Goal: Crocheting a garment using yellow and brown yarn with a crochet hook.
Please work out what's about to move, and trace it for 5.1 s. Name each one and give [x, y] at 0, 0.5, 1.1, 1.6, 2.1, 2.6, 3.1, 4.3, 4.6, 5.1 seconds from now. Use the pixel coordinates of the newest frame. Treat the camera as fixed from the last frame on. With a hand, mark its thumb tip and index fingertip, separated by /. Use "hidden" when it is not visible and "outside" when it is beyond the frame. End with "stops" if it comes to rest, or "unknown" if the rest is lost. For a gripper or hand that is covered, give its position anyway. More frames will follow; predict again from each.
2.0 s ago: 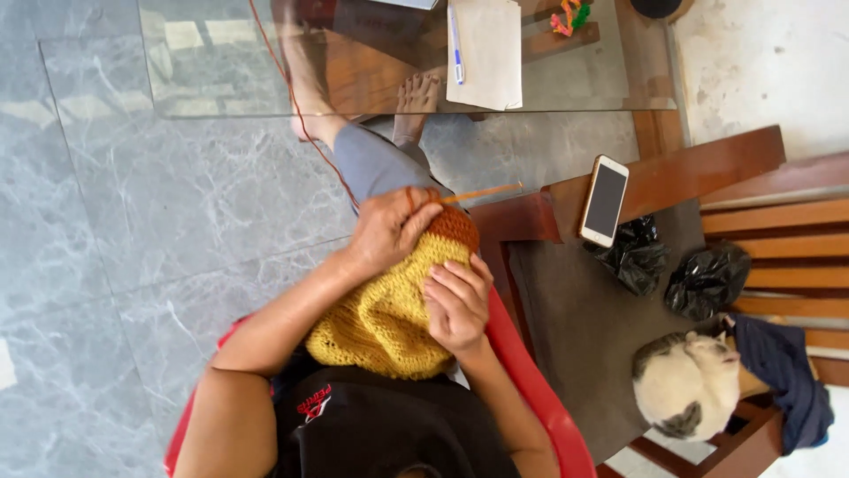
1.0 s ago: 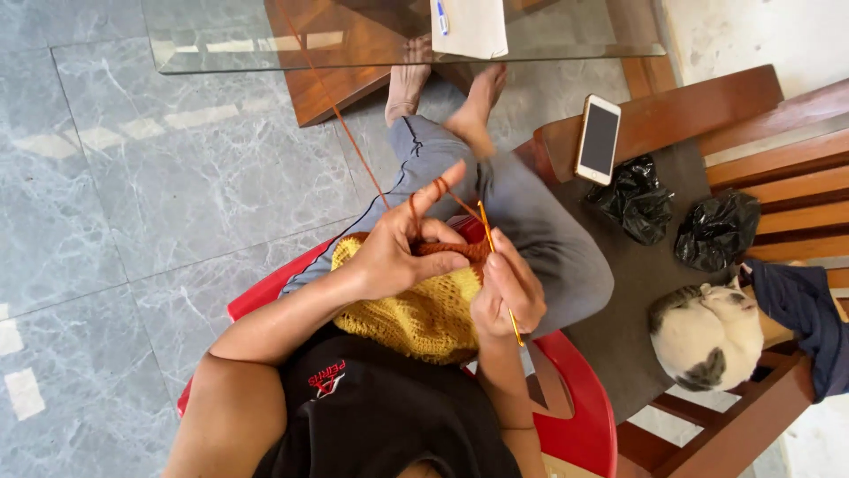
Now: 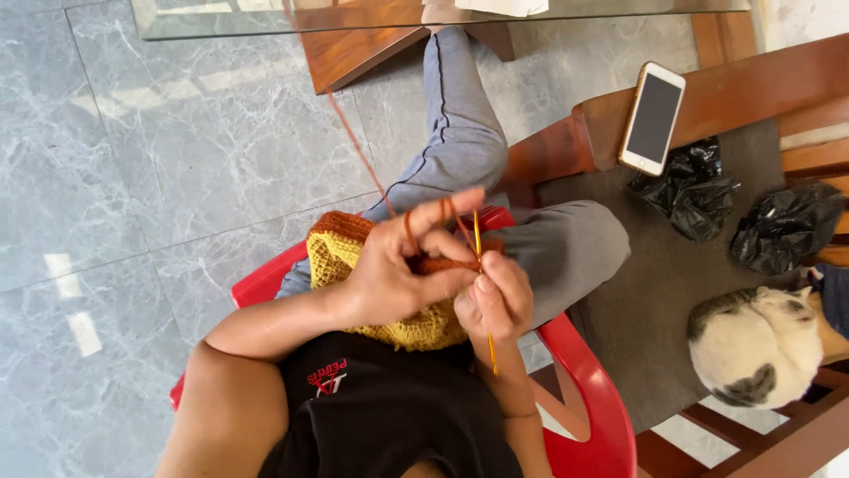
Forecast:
yellow and brown crocheted garment: [391, 289] [400, 314] [404, 324] [401, 314] [397, 310] [394, 311] [391, 272] [399, 273] [395, 284] [397, 274]
golden crochet hook: [486, 292] [536, 288] [549, 292] [527, 277] [536, 271] [503, 269] [498, 183] [530, 193] [519, 217] [527, 194]
brown yarn strand: [361, 153] [350, 175] [361, 184] [358, 172] [351, 171] [352, 168] [311, 145] [341, 136] [342, 163] [320, 136]
left hand: [474, 281]/[477, 198] [463, 274]/[474, 228] [458, 311]/[433, 140] [463, 284]/[456, 161] [469, 268]/[468, 167] [465, 282]/[452, 162] [446, 202]/[420, 68] [470, 195]/[462, 105] [473, 217]/[462, 116] [447, 213]/[459, 148]
right hand: [468, 296]/[475, 288] [546, 292]/[527, 279] [537, 296]/[535, 280] [526, 284]/[520, 272] [552, 281]/[544, 272] [503, 270]/[503, 268] [488, 181]/[489, 170] [544, 196]/[537, 190] [502, 199]/[510, 191] [541, 193]/[535, 185]

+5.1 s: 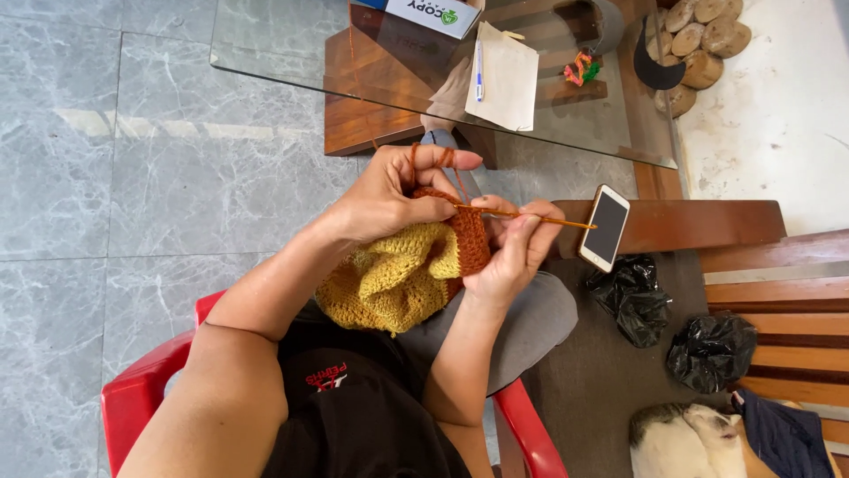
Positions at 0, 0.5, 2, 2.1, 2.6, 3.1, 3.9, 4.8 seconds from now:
golden crochet hook: [525, 216] [489, 262] [521, 227] [531, 237] [502, 237] [536, 237] [523, 244] [542, 257]
brown yarn strand: [369, 126] [363, 130] [401, 143] [390, 149] [394, 145] [386, 132] [394, 136] [386, 139]
left hand: [459, 214]/[479, 162] [461, 199]/[469, 146] [454, 245]/[464, 100] [485, 233]/[448, 98] [474, 234]/[460, 117] [458, 228]/[477, 132] [463, 224]/[484, 141] [459, 229]/[489, 149]
right hand: [537, 216]/[533, 210] [481, 231]/[480, 228] [525, 230]/[523, 225] [525, 234]/[530, 232] [501, 232]/[501, 229] [554, 241]/[543, 237] [527, 246]/[525, 243] [551, 262]/[546, 256]

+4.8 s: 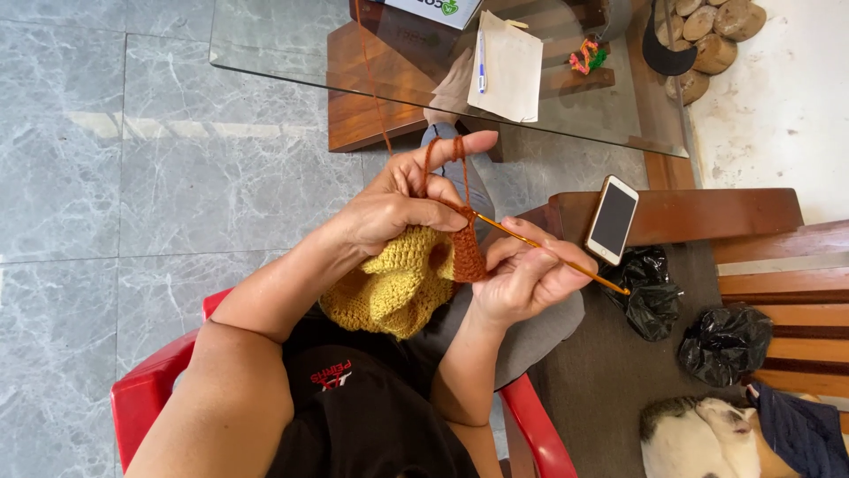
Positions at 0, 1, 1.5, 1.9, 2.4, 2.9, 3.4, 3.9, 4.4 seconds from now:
golden crochet hook: [547, 251] [510, 222] [527, 222] [531, 226] [525, 247] [501, 249] [522, 231] [532, 226] [503, 234]
brown yarn strand: [385, 133] [383, 138] [394, 138] [373, 134] [367, 138] [384, 136] [386, 140] [355, 119] [405, 143]
left hand: [461, 223]/[490, 140] [482, 232]/[480, 134] [474, 245]/[493, 158] [457, 236]/[487, 163] [453, 206]/[472, 145] [459, 224]/[483, 159] [477, 232]/[494, 163] [438, 199]/[393, 207] [492, 234]/[487, 138]
right hand: [556, 256]/[551, 250] [497, 217]/[508, 220] [536, 225]/[536, 223] [545, 226]/[542, 225] [507, 232]/[518, 235] [503, 250]/[503, 246] [527, 228]/[531, 229] [548, 227]/[546, 224] [494, 225]/[505, 226]

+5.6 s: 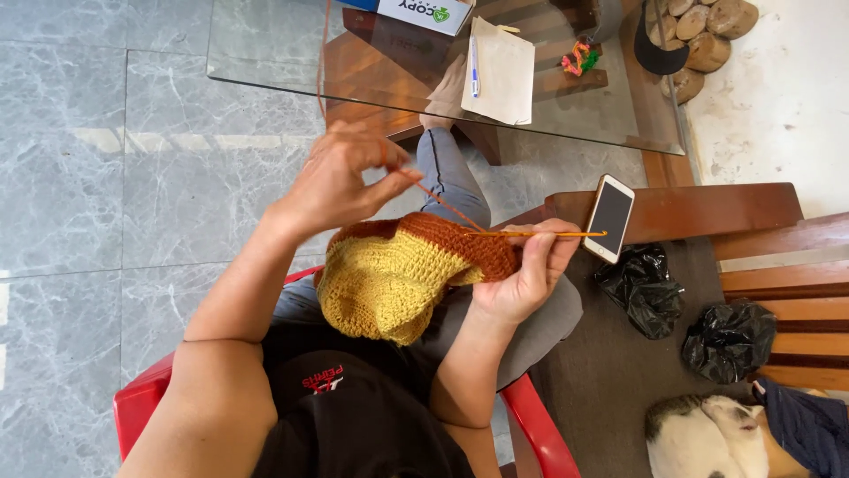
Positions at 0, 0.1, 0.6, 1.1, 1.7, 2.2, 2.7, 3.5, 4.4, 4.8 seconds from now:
golden crochet hook: [533, 234] [533, 231] [489, 228] [526, 255] [498, 239] [520, 230] [462, 252] [512, 231] [490, 235] [527, 248]
brown yarn strand: [418, 183] [397, 179] [393, 138] [391, 148] [380, 146] [376, 138] [361, 141] [389, 141] [390, 147] [378, 137]
left hand: [418, 177]/[402, 179] [400, 195]/[407, 218] [473, 226]/[428, 104] [432, 224]/[454, 131] [451, 235]/[464, 157] [443, 229]/[460, 162] [445, 195]/[439, 127] [459, 225]/[462, 189] [476, 233]/[462, 132] [444, 216]/[457, 132]
right hand: [547, 233]/[546, 235] [548, 230]/[542, 232] [489, 229]/[497, 234] [537, 259]/[533, 252] [494, 240]/[505, 241] [539, 232]/[532, 229] [458, 236]/[461, 244] [516, 235]/[520, 234] [487, 233]/[496, 236] [534, 254]/[536, 253]

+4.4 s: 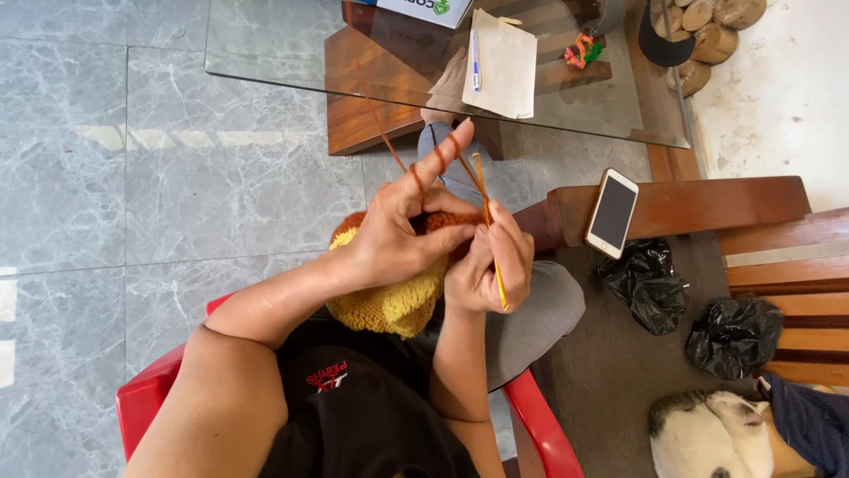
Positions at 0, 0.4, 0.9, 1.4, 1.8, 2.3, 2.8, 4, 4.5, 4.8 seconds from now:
yellow and brown crocheted garment: [395, 283] [398, 265] [396, 280] [393, 271] [390, 269] [395, 276] [399, 277] [400, 270] [398, 270] [392, 272]
golden crochet hook: [491, 232] [529, 246] [490, 231] [507, 235] [536, 242] [531, 231] [535, 230] [528, 245] [493, 258] [476, 230]
brown yarn strand: [389, 143] [377, 134] [395, 140] [382, 137] [382, 133] [377, 135] [396, 139] [380, 129] [368, 130] [390, 137]
left hand: [477, 231]/[462, 128] [444, 213]/[457, 128] [471, 236]/[469, 145] [457, 217]/[465, 136] [440, 216]/[461, 171] [456, 221]/[468, 176] [443, 251]/[457, 118] [451, 215]/[460, 138] [451, 189]/[449, 124] [452, 214]/[463, 147]
right hand: [488, 231]/[496, 234] [536, 252]/[538, 250] [478, 223]/[492, 232] [504, 234]/[499, 226] [550, 245]/[547, 241] [545, 239]/[540, 236] [551, 233]/[540, 233] [543, 246]/[549, 252] [489, 245]/[504, 257] [470, 238]/[490, 245]

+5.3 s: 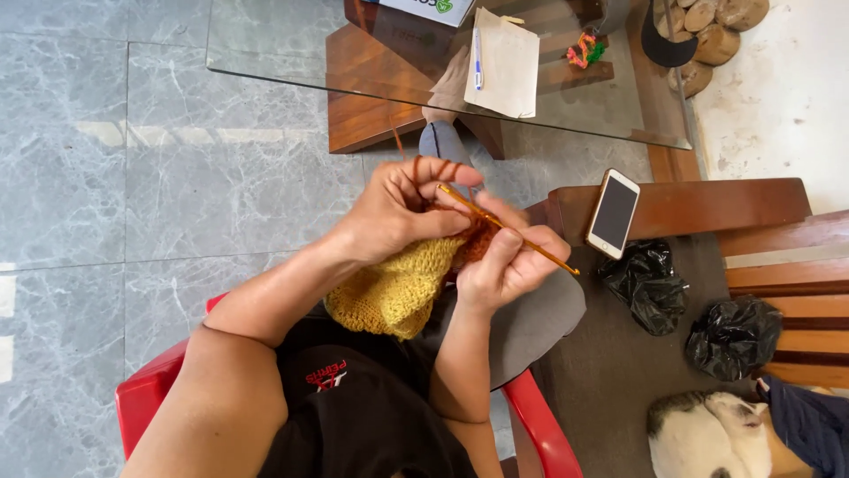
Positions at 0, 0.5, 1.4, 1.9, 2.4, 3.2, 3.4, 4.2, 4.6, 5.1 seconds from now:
golden crochet hook: [509, 230] [523, 233] [482, 233] [531, 241] [521, 228] [487, 235] [487, 232] [521, 251] [512, 241] [527, 231]
brown yarn strand: [397, 139] [388, 157] [404, 138] [374, 130] [386, 138] [394, 143] [398, 136] [380, 129] [386, 144] [389, 139]
left hand: [472, 227]/[478, 177] [409, 179]/[382, 216] [480, 237]/[467, 122] [450, 212]/[463, 148] [458, 217]/[458, 206] [470, 209]/[436, 92] [468, 240]/[464, 127] [433, 211]/[459, 151] [469, 240]/[480, 148] [465, 226]/[465, 136]
right hand: [517, 232]/[528, 237] [529, 230]/[535, 234] [470, 233]/[485, 246] [545, 246]/[547, 245] [524, 231]/[544, 240] [481, 239]/[498, 252] [488, 239]/[503, 246] [542, 264]/[547, 259] [522, 252]/[530, 254] [551, 238]/[549, 235]

